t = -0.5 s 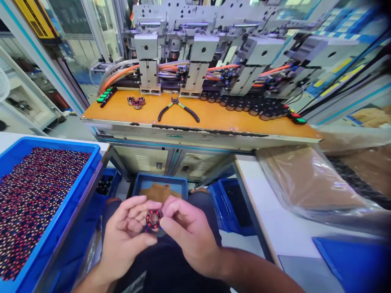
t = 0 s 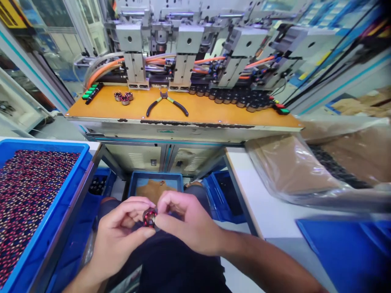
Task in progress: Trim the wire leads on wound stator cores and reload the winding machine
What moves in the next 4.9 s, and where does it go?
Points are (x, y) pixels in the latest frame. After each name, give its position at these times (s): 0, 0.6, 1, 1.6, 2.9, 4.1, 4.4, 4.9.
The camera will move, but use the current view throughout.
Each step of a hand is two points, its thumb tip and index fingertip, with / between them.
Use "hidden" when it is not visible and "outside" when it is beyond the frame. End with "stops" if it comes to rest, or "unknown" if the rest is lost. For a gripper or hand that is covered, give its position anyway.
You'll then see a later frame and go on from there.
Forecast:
red-wound stator core: (150, 217) (153, 230) (168, 249) (156, 236) (149, 250) (155, 232) (154, 223) (160, 237)
left hand: (152, 227)/(149, 210) (154, 240)/(156, 221) (166, 258)/(172, 242) (155, 251)/(156, 230) (142, 277)/(155, 240) (157, 263)/(160, 217) (152, 233)/(156, 215) (140, 253)/(154, 222)
right hand: (155, 220)/(162, 218) (166, 218)/(177, 223) (154, 239)/(164, 238) (159, 232)/(167, 231) (165, 250)/(160, 239) (168, 230)/(165, 236) (166, 226)/(165, 233) (175, 241)/(168, 241)

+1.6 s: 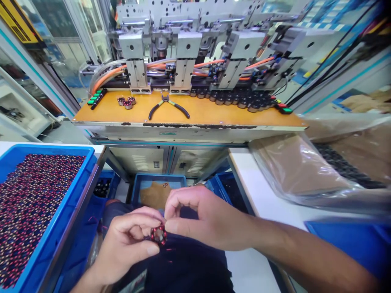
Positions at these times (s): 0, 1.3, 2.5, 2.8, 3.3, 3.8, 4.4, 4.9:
red-wound stator core: (159, 235) (152, 248) (158, 231) (157, 223) (162, 236) (164, 219) (163, 217) (168, 227)
left hand: (158, 250)/(158, 229) (145, 273)/(158, 239) (161, 261)/(162, 216) (155, 233)/(158, 215) (143, 251)/(157, 222) (163, 245)/(156, 227) (160, 228)/(165, 215) (160, 221)/(175, 224)
right hand: (161, 231)/(169, 230) (168, 248)/(163, 237) (170, 229)/(167, 235) (169, 226)/(168, 232) (177, 239)/(171, 240) (176, 219)/(175, 224) (178, 219)/(175, 223) (180, 224)/(175, 228)

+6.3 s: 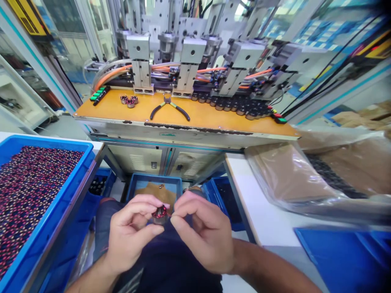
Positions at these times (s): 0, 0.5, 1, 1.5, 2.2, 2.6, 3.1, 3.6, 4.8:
red-wound stator core: (161, 214) (157, 217) (167, 214) (168, 209) (165, 214) (165, 223) (156, 223) (127, 205) (138, 208)
black and green wire cutters: (169, 107) (169, 107) (169, 107) (169, 107) (169, 107) (169, 107) (169, 107) (165, 106) (171, 236)
left hand: (162, 227)/(155, 212) (157, 232)/(151, 216) (145, 191)/(151, 191) (170, 222)/(168, 201) (164, 222)/(167, 209) (159, 228)/(169, 220) (152, 233)/(161, 230) (128, 215)/(131, 208) (136, 222)/(140, 211)
right hand: (175, 215)/(176, 224) (174, 222)/(167, 215) (164, 220)/(166, 208) (174, 217)/(171, 212) (178, 220)/(177, 225) (194, 243)/(178, 231) (169, 211)/(176, 221) (146, 113)/(165, 103) (183, 264)/(158, 221)

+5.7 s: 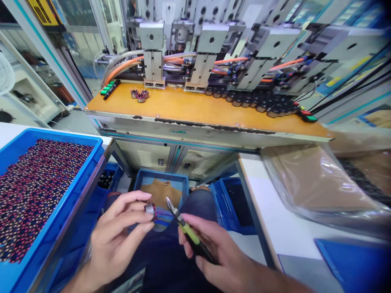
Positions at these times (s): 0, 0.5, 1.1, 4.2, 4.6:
black and green wire cutters: (188, 230) (189, 242) (180, 243) (173, 106) (176, 99)
left hand: (145, 223)/(152, 219) (146, 229)/(133, 216) (143, 232)/(132, 218) outside (111, 105)/(105, 91)
right hand: (194, 259)/(178, 219) (207, 285)/(183, 228) (191, 291)/(168, 233) (168, 102)/(178, 107) (173, 104)/(177, 100)

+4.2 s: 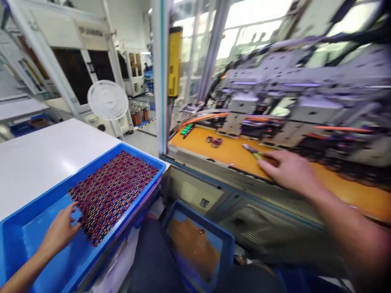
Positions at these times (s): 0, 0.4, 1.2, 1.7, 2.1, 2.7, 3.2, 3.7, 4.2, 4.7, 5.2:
copper-wound stator core: (210, 139) (210, 139) (187, 156) (218, 253) (227, 266) (236, 280) (239, 282) outside outside outside outside
black and green wire cutters: (259, 155) (263, 148) (270, 152) stops
left hand: (84, 217)/(83, 203) (199, 142)/(197, 131) (201, 164)/(186, 142) (220, 266)/(226, 229) (226, 278)/(239, 245) (240, 288)/(245, 244) outside/(260, 278) outside/(265, 287) outside outside outside
right hand: (256, 152)/(263, 157) (256, 153)/(261, 149) (265, 152)/(270, 141) outside outside/(265, 287) outside outside outside outside/(255, 274) outside outside

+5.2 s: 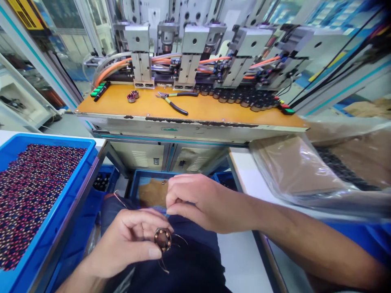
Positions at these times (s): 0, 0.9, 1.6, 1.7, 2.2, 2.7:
copper-wound stator core: (162, 238) (158, 235) (153, 235) (153, 235) (149, 235) (153, 235)
left hand: (162, 256)/(169, 229) (160, 252)/(160, 227) (153, 260)/(160, 223) (154, 262)/(159, 227) (146, 263)/(156, 229) (148, 258)/(160, 225)
right hand: (169, 207)/(175, 217) (172, 226)/(173, 238) (165, 231)/(168, 240) (165, 232)/(168, 240) (183, 234)/(173, 219) (167, 241)/(164, 231)

